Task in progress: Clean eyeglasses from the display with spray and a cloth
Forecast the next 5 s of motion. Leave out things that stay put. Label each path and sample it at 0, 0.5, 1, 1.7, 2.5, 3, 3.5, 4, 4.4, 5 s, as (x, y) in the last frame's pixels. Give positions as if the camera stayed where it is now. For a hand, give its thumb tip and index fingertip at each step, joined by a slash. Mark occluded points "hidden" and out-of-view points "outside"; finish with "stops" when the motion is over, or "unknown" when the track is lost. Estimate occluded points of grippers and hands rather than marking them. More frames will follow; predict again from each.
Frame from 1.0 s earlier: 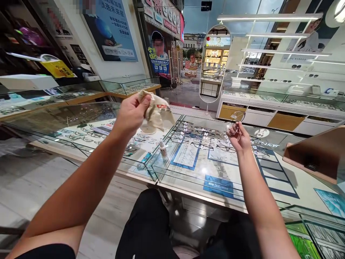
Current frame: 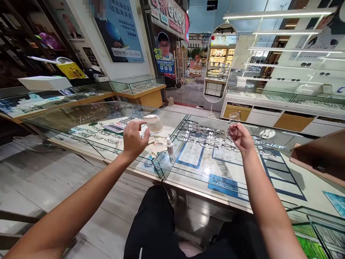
dark round-rimmed eyeglasses: (234, 124) (230, 129) (240, 92) (234, 88) stops
left hand: (151, 130)/(149, 124) (222, 133)/(226, 112) (229, 98)/(226, 86) (227, 93)/(222, 80) (230, 94)/(221, 80) (230, 93)/(221, 81) (230, 92)/(222, 83) (230, 93)/(221, 84) (230, 94)/(221, 82) (231, 94)/(222, 81)
right hand: (238, 124)/(237, 126) (234, 124)/(232, 129) (260, 87)/(253, 86) (240, 94)/(252, 84) (239, 95)/(251, 85) (239, 96)/(253, 84) (240, 95)/(253, 83) (240, 95)/(252, 84) (239, 96)/(252, 86) (240, 98)/(250, 87)

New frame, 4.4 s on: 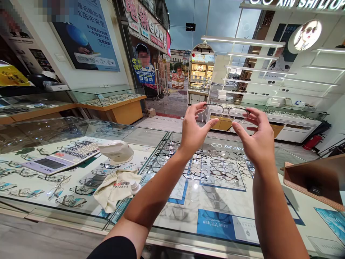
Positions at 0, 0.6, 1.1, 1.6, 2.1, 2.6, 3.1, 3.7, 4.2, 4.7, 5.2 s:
dark round-rimmed eyeglasses: (225, 112) (226, 114) (225, 113) (225, 113) (224, 112) (225, 112) (223, 113) (222, 113) (221, 112) (223, 116) (223, 120)
left hand: (220, 119)/(207, 104) (222, 120)/(209, 103) (222, 121)/(209, 104) (222, 121)/(209, 104) (219, 119)/(206, 105) (218, 120)/(207, 106) (220, 120)/(204, 104) (221, 119)/(203, 105) (220, 118)/(202, 103) (223, 123)/(211, 104) (227, 131)/(225, 106)
right hand: (233, 123)/(245, 109) (233, 124)/(242, 110) (232, 124)/(239, 111) (232, 124)/(238, 111) (232, 123)/(243, 109) (233, 122)/(245, 108) (230, 123)/(241, 111) (230, 123)/(242, 110) (229, 124)/(240, 110) (233, 122)/(235, 111) (230, 128)/(229, 129)

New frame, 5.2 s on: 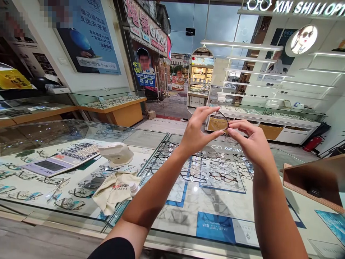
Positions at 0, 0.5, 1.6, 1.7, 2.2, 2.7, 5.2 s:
dark round-rimmed eyeglasses: (221, 122) (223, 128) (226, 122) (226, 122) (221, 121) (220, 121) (269, 189)
left hand: (225, 133)/(222, 109) (226, 136)/(223, 106) (209, 118)/(212, 119) (208, 119)/(209, 120) (207, 112)/(216, 118) (216, 117)/(215, 114) (277, 199)/(273, 201)

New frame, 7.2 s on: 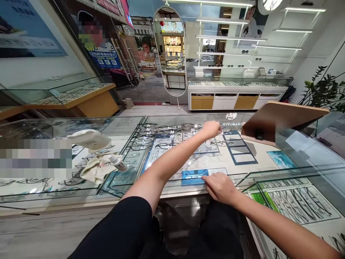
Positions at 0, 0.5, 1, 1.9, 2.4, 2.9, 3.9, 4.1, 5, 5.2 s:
thin metal-framed eyeglasses: (222, 129) (168, 125) (167, 126) (171, 126) (172, 125) (168, 126) (185, 121) (189, 118) (175, 125) (172, 127)
small white spray bottle: (118, 163) (118, 163) (118, 163) (118, 163) (118, 163) (118, 163) (118, 163) (115, 164) (160, 130) (161, 130)
left hand: (218, 132)/(218, 133) (168, 124)/(168, 127) (167, 127)/(168, 129) (166, 126)/(167, 129) (164, 124)/(164, 127) (159, 121)/(159, 124) (144, 141)/(140, 134) (122, 162)/(102, 156) (150, 115)/(162, 132) (152, 118)/(163, 133)
right hand: (208, 184)/(203, 181) (175, 129)/(175, 132) (166, 129)/(170, 132) (178, 123)/(181, 122) (179, 124)/(182, 128) (179, 127)/(184, 129) (171, 129)/(172, 127) (173, 127)/(172, 125) (173, 127)/(172, 132) (169, 129)/(169, 133)

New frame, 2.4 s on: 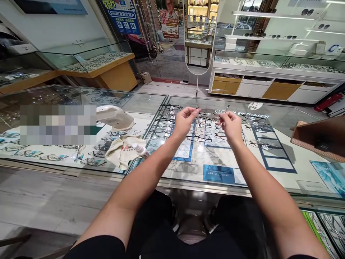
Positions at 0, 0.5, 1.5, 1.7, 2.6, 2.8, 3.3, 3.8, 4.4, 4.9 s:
thin metal-framed eyeglasses: (209, 113) (204, 113) (233, 110) (240, 107) (219, 115) (215, 117) (213, 120) (218, 115) (225, 112) (227, 112)
small white spray bottle: (141, 150) (141, 150) (141, 150) (141, 151) (195, 117) (195, 118) (202, 119) (203, 118) (194, 110) (141, 106)
left hand: (201, 110)/(198, 113) (195, 105)/(192, 108) (183, 134)/(176, 123) (150, 153)/(127, 143) (188, 96)/(198, 121) (192, 101)/(198, 122) (203, 109)/(201, 126) (202, 109)/(203, 126) (198, 105)/(197, 116) (147, 110)/(143, 106)
right hand: (219, 112)/(221, 118) (217, 116)/(222, 120) (210, 118)/(209, 115) (214, 116)/(211, 112) (218, 118)/(212, 123) (213, 120)/(207, 124) (210, 124)/(203, 129) (216, 119)/(208, 123) (224, 112)/(215, 114) (226, 112)/(218, 113)

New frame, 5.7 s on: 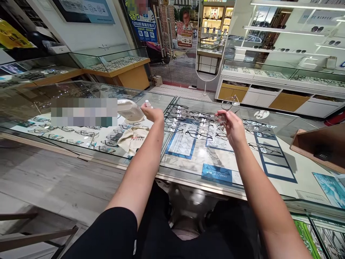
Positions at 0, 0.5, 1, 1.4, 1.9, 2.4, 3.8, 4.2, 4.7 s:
thin metal-framed eyeglasses: (226, 112) (226, 114) (227, 115) (228, 115) (227, 114) (222, 111) (212, 118) (213, 117) (211, 119)
cream cleaning cloth: (133, 139) (133, 139) (141, 140) (128, 138) (146, 121) (217, 108) (212, 112) stops
left hand: (155, 111)/(146, 104) (154, 93)/(145, 81) (135, 139)/(131, 137) (107, 128)/(111, 127) (133, 104)/(142, 103) (213, 103)/(207, 106) (214, 110)/(208, 121) (215, 109)/(212, 115) (216, 114)/(212, 116)
right hand: (226, 112)/(218, 113) (225, 112)/(218, 113) (224, 114)/(218, 114) (224, 114)/(218, 114) (225, 114)/(217, 114) (221, 115)/(213, 117) (212, 121)/(206, 125) (212, 120)/(206, 124) (210, 122)/(205, 127)

